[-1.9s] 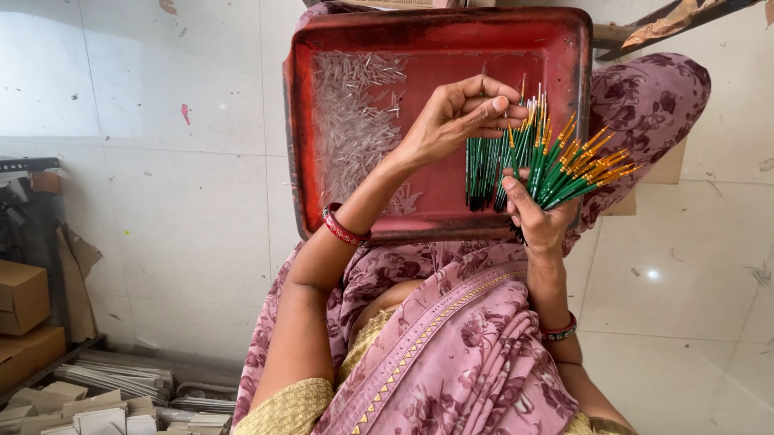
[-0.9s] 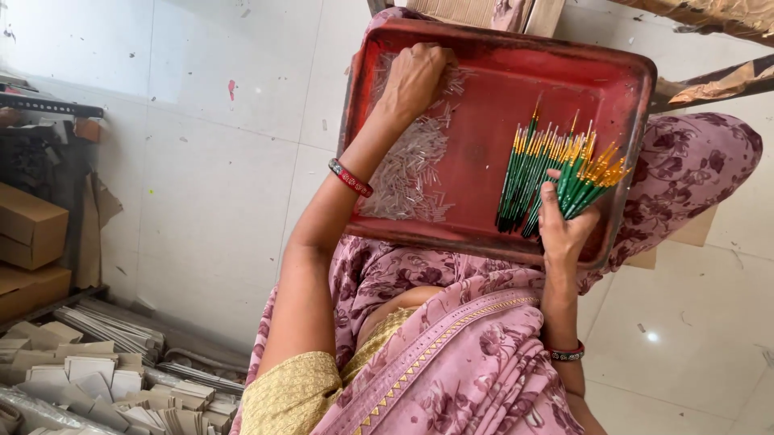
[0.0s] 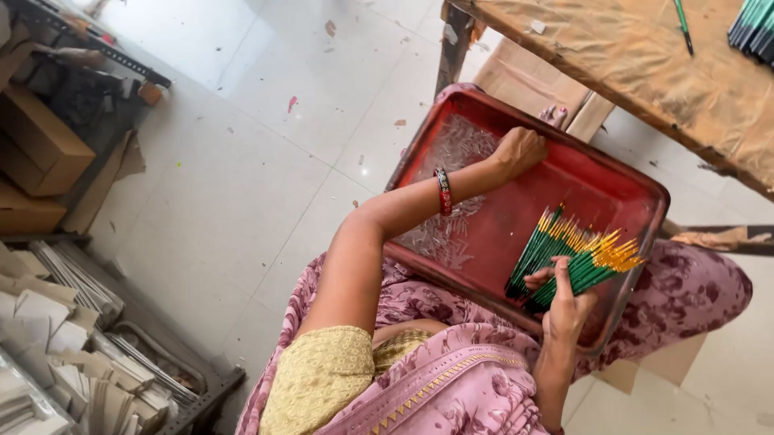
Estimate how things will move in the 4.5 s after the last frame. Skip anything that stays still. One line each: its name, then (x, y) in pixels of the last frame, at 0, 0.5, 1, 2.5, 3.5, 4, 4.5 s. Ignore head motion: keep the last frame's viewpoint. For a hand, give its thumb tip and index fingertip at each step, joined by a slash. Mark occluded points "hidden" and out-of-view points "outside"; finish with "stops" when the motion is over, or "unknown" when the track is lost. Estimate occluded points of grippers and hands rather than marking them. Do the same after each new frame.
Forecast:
bunch of green paintbrushes: (585, 272) (533, 253) (548, 253) (624, 283) (631, 283) (627, 294) (601, 265)
left hand: (526, 147)/(525, 148) (494, 150)/(488, 147) (490, 143)/(486, 142) (572, 209)/(580, 202) (582, 219)/(585, 204) (604, 197)/(619, 200) (576, 204)/(578, 185)
right hand: (564, 259)/(555, 259) (512, 257)/(504, 260) (528, 254)/(517, 256) (580, 265)/(580, 265) (608, 262)/(612, 254) (579, 268)/(592, 280) (590, 254)/(596, 260)

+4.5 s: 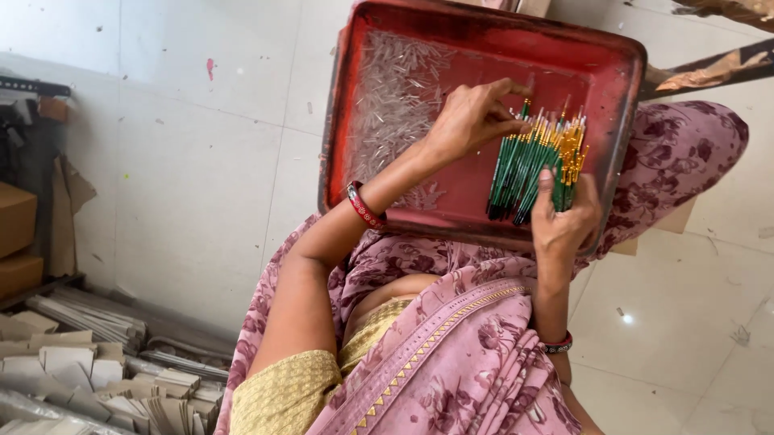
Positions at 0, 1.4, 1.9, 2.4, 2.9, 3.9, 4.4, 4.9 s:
bunch of green paintbrushes: (561, 179) (535, 182) (575, 180) (581, 206) (563, 194) (603, 193) (589, 208) (561, 190)
left hand: (520, 119)/(518, 96) (427, 81)/(425, 80) (468, 103)/(468, 95) (525, 121)/(544, 117) (531, 129)/(534, 113) (523, 150)/(522, 139) (540, 126)/(558, 123) (520, 129)/(520, 110)
right hand: (547, 171)/(556, 174) (513, 186)/(501, 186) (546, 179)/(543, 172) (529, 203)/(537, 199) (543, 183)/(555, 176) (575, 181)/(578, 172) (539, 201)/(547, 195) (544, 186)/(554, 196)

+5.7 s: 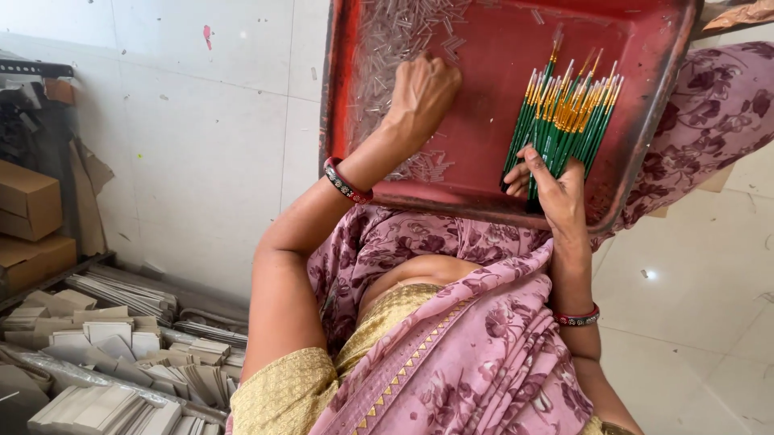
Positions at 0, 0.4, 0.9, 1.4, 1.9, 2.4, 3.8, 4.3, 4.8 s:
bunch of green paintbrushes: (559, 145) (560, 141) (643, 143) (613, 175) (609, 173) (628, 156) (615, 170) (595, 158) (625, 158)
left hand: (431, 83)/(432, 82) (454, 88)/(455, 87) (453, 86)/(458, 79) (551, 89)/(567, 82) (558, 91)/(571, 83) (558, 96)/(569, 86) (567, 85)/(585, 78) (559, 88)/(566, 78) (555, 98)/(562, 86)
right hand: (532, 150)/(521, 156) (534, 148)/(521, 154) (613, 135)/(606, 119) (552, 167)/(563, 163) (557, 163)/(559, 155) (586, 148)/(584, 138) (562, 164)/(563, 159) (557, 151)/(563, 145) (579, 152)/(576, 141)

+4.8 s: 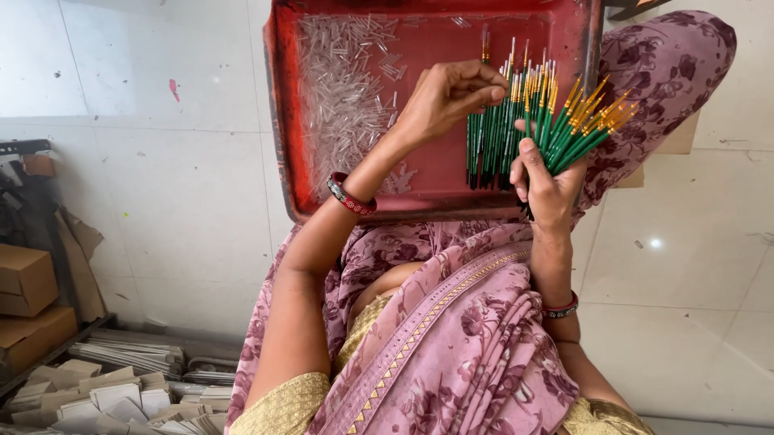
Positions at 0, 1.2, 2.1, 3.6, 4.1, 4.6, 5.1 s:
bunch of green paintbrushes: (568, 139) (563, 140) (537, 140) (530, 134) (561, 157) (561, 161) (553, 139)
left hand: (494, 93)/(499, 81) (495, 92)/(495, 76) (493, 91)/(485, 92) (400, 64)/(404, 54) (483, 96)/(496, 80) (493, 94)/(508, 89) (489, 108)/(486, 89)
right hand: (525, 140)/(522, 130) (526, 140)/(528, 129) (519, 133)/(529, 126) (500, 140)/(485, 134) (508, 159)/(516, 152) (508, 160)/(515, 151) (520, 135)/(530, 121)

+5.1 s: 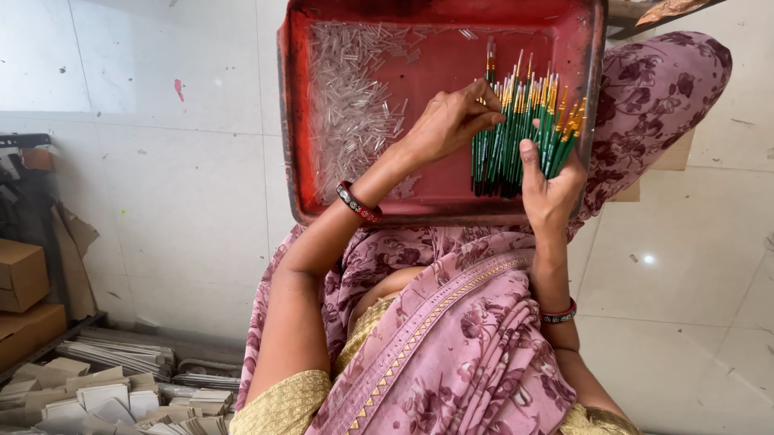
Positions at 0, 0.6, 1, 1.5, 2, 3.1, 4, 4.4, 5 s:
bunch of green paintbrushes: (558, 145) (566, 161) (534, 143) (564, 151) (554, 155) (524, 144) (549, 143) stops
left hand: (495, 114)/(492, 95) (501, 85)/(519, 78) (498, 95)/(500, 74) (503, 91)/(515, 79) (508, 99)/(506, 102) (472, 112)/(471, 100) (461, 28)/(465, 30) (445, 40)/(452, 32) (442, 53)/(443, 51)
right hand: (525, 140)/(535, 127) (516, 161)/(516, 156) (516, 141)/(522, 137) (515, 157)/(522, 149) (508, 156)/(505, 149) (493, 150)/(488, 151) (514, 149)/(506, 150) stops

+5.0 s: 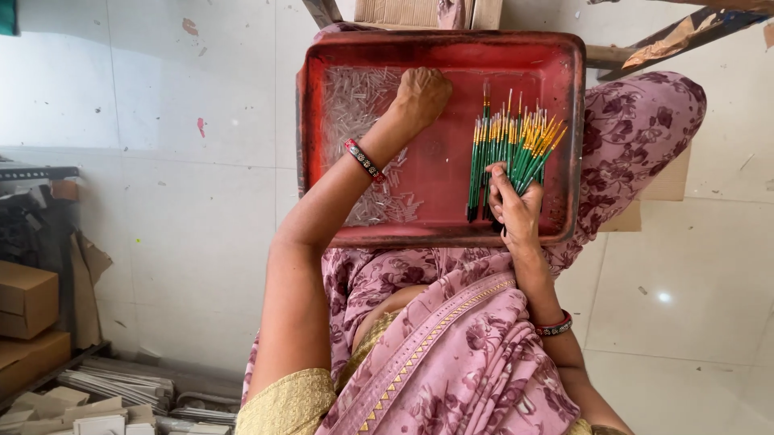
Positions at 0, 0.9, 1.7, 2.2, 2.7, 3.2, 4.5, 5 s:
bunch of green paintbrushes: (530, 163) (544, 180) (543, 162) (548, 180) (519, 163) (545, 173) (457, 206) (508, 164)
left hand: (436, 90)/(436, 89) (483, 120)/(497, 116) (486, 136)/(486, 126) (482, 102)/(500, 96) (479, 117)/(478, 100) (490, 117)/(507, 113) (403, 88)/(405, 75) (385, 83)/(385, 74)
right hand: (498, 169)/(490, 171) (496, 184)/(499, 184) (515, 167)/(509, 158) (504, 185)/(508, 181) (505, 163)/(508, 156) (505, 176)/(505, 171) (442, 221)/(436, 230) (486, 173)/(476, 183)

